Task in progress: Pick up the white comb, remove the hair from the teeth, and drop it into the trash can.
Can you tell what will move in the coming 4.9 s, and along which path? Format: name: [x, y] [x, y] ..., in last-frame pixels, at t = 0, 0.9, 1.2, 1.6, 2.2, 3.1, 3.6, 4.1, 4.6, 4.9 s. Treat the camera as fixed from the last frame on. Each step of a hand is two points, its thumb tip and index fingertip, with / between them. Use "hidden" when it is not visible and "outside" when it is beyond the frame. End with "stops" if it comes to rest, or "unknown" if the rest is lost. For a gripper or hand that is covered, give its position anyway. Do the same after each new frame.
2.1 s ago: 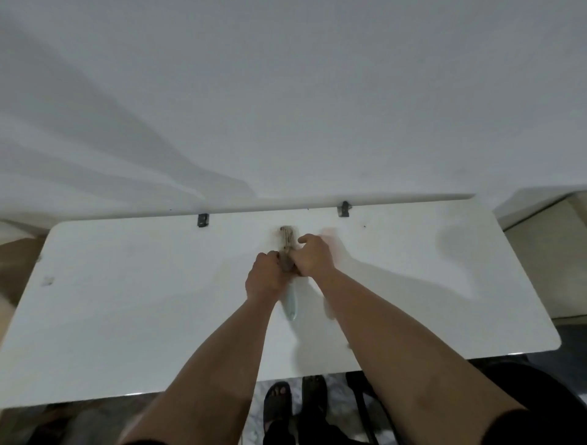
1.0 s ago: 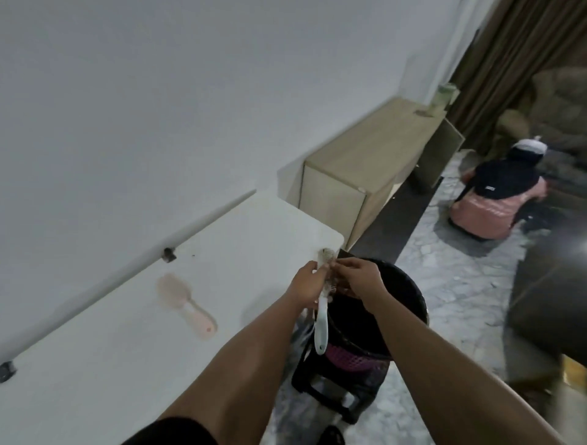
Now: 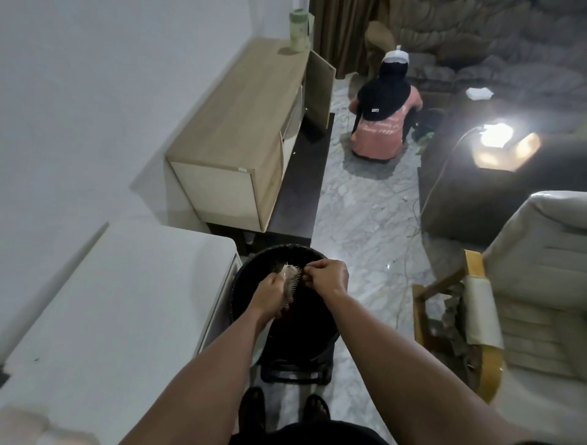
white comb (pale mint hairbrush): [278, 307] [265, 298] [269, 299] [254, 301] [261, 300] [260, 302] [266, 308] [269, 299] [265, 300] [270, 308]
clump of brown hair: [295, 277] [293, 265] [287, 272] [286, 267] [295, 274] [308, 283] hidden hidden hidden hidden
left hand: [281, 271]/[289, 284] [274, 268]/[279, 282] [273, 265]/[274, 280] [260, 266]/[271, 269] [265, 267]/[280, 274] [269, 273]/[282, 278] [274, 279]/[285, 286] [272, 267]/[282, 265] [267, 268]/[280, 266] [277, 273]/[288, 278]
right hand: [308, 273]/[304, 272] [301, 258]/[300, 256] [290, 271]/[290, 272] [291, 268]/[293, 257] [276, 271]/[282, 264] [322, 286]/[318, 284] [283, 280]/[283, 273] [273, 276]/[274, 265] [319, 283]/[317, 276] [303, 286]/[300, 284]

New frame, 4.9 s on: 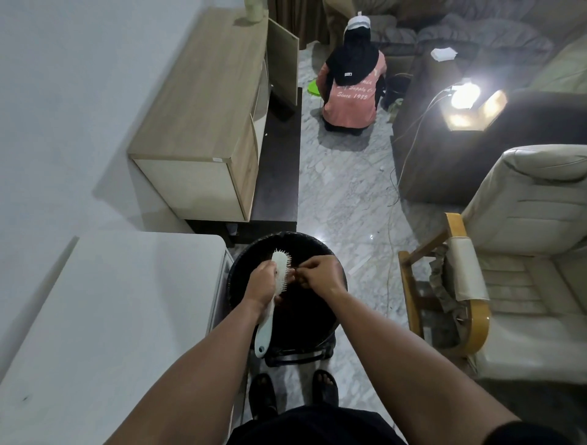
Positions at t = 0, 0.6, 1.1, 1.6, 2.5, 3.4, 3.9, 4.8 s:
white comb (pale mint hairbrush): [272, 302] [263, 296] [248, 292] [273, 291] [273, 288] [272, 280] [262, 280] [271, 282]
left hand: [273, 266]/[286, 269] [268, 260]/[282, 268] [243, 259]/[254, 258] [269, 251]/[291, 260] [276, 252]/[293, 257] [273, 247]/[289, 252] [258, 249]/[271, 251] [267, 250]/[280, 257]
right hand: [302, 275]/[299, 273] [283, 280]/[282, 277] [326, 285]/[325, 273] [269, 268]/[271, 254] [290, 260]/[285, 265] [275, 256]/[276, 258] [289, 257]/[290, 246] [278, 260]/[276, 262]

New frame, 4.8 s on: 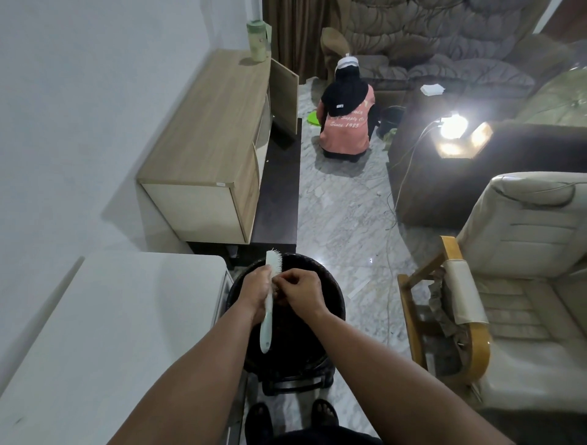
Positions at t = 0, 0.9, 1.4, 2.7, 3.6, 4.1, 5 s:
white comb (pale mint hairbrush): [270, 301] [259, 310] [264, 310] [260, 311] [260, 312] [276, 306] [271, 299]
left hand: [266, 270]/[279, 277] [257, 268]/[273, 278] [262, 272]/[272, 276] [242, 256]/[275, 271] [260, 270]/[277, 283] [270, 280]/[276, 269] [256, 280]/[261, 275]
right hand: [277, 280]/[275, 281] [321, 282]/[313, 287] [327, 283]/[321, 284] [324, 275]/[319, 270] [297, 289]/[293, 292] [277, 284]/[273, 278] [323, 291]/[317, 293]

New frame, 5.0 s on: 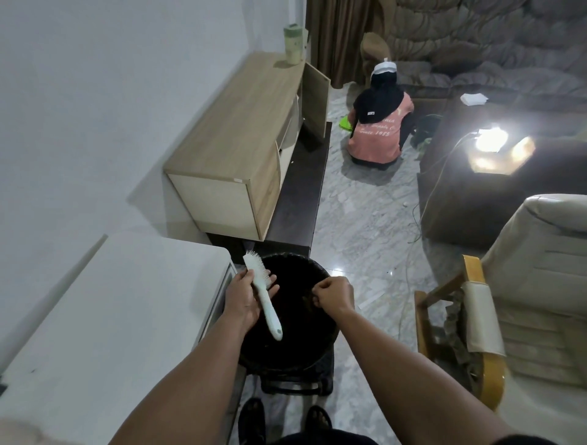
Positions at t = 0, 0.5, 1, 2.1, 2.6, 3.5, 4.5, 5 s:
white comb (pale mint hairbrush): [264, 295] [261, 301] [267, 304] [243, 312] [248, 309] [262, 304] [284, 314] [253, 299]
left hand: [252, 275]/[258, 270] [256, 275]/[266, 269] [267, 278]/[279, 274] [253, 288]/[268, 288] [255, 284]/[269, 286] [261, 276]/[274, 280] [297, 296]/[297, 299] [258, 305]/[259, 303]
right hand: [317, 295]/[311, 296] [278, 283]/[290, 258] [309, 278]/[303, 285] [300, 268]/[300, 274] [314, 282]/[310, 286] [326, 284]/[320, 290] [302, 271]/[302, 274] [262, 246]/[260, 245]

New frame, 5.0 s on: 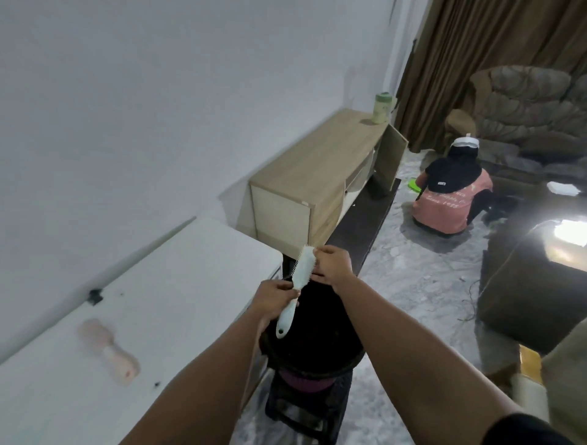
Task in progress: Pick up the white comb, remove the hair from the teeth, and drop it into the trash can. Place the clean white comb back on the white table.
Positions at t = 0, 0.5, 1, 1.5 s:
white comb (pale mint hairbrush): [295, 291] [149, 330] [46, 405] [53, 391]
left hand: [298, 296]/[299, 296] [152, 336]/[148, 327] [43, 405]/[28, 394] [45, 394]/[36, 388]
right hand: [315, 251]/[313, 250] [156, 283]/[151, 285] [43, 362]/[34, 365] [39, 364]/[50, 357]

